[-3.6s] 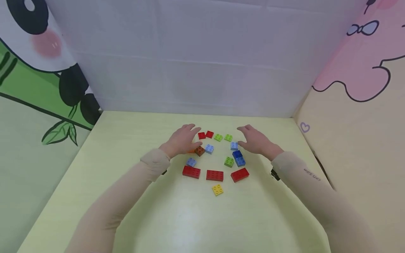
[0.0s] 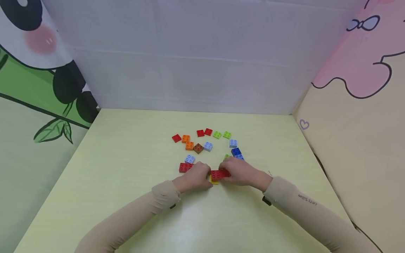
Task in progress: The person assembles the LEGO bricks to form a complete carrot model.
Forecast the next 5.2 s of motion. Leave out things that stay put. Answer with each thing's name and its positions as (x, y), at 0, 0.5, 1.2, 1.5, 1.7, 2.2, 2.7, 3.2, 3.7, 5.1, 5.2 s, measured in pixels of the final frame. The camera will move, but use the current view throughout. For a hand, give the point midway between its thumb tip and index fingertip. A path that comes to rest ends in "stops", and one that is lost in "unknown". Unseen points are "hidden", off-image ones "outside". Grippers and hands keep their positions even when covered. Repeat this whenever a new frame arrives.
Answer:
right hand: (214, 175) (212, 177) (210, 178) (210, 178) (210, 178) (210, 179) (210, 179) (210, 179) (210, 180) (229, 173) (229, 173)

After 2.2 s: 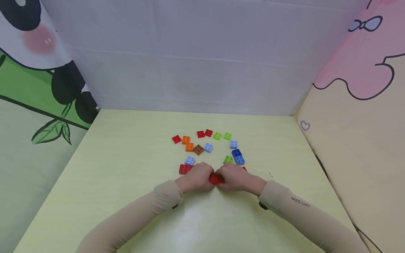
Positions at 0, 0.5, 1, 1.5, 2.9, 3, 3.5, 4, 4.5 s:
long red brick: (244, 169) (244, 169) (244, 169) (244, 169) (238, 174) (238, 174) (237, 174) (235, 172) (233, 171)
right hand: (210, 181) (210, 180) (210, 181) (210, 181) (229, 174) (229, 175) (227, 176) (225, 174) (222, 174)

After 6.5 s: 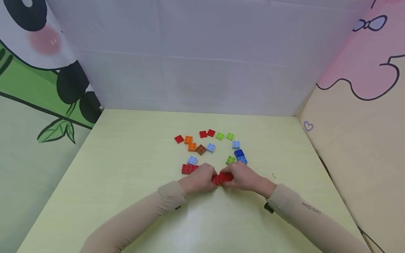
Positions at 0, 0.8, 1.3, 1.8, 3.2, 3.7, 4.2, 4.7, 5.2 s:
long red brick: (189, 169) (189, 169) (189, 169) (189, 169) (189, 169) (189, 169) (194, 171) (195, 173) (199, 173)
left hand: (211, 183) (211, 183) (211, 183) (212, 185) (209, 184) (195, 171) (191, 173) (191, 174) (195, 174)

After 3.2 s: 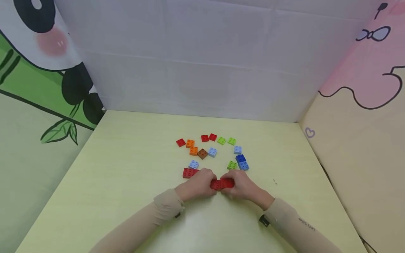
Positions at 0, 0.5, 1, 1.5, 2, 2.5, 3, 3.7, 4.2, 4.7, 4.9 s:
long red brick: (190, 173) (190, 173) (196, 176) (197, 178) (201, 179) (206, 179) (211, 178) (215, 182) stops
left hand: (210, 188) (197, 175) (192, 176) (193, 178) (197, 178) (202, 178) (206, 179) (211, 183) stops

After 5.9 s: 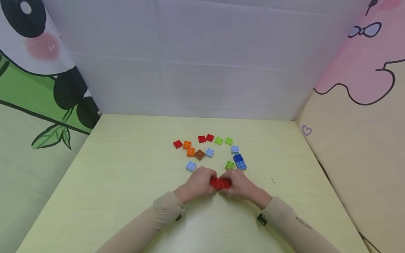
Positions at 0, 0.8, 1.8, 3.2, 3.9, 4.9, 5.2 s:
right hand: (213, 186) (213, 186) (213, 185) (235, 163) (234, 164) (237, 167) (233, 171)

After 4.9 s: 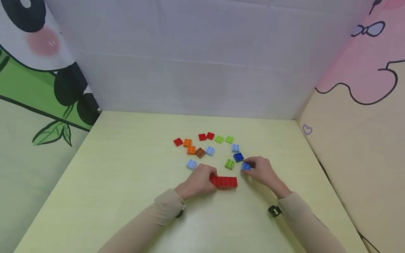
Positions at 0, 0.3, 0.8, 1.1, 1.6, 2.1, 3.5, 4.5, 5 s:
medium blue square brick: (246, 167) (243, 169) (238, 175) (236, 178) (235, 179) (235, 180) (235, 179) (234, 181) (237, 183)
right hand: (237, 166) (234, 170) (229, 176) (227, 179) (226, 181) (225, 181) (225, 181) (223, 182) (227, 184)

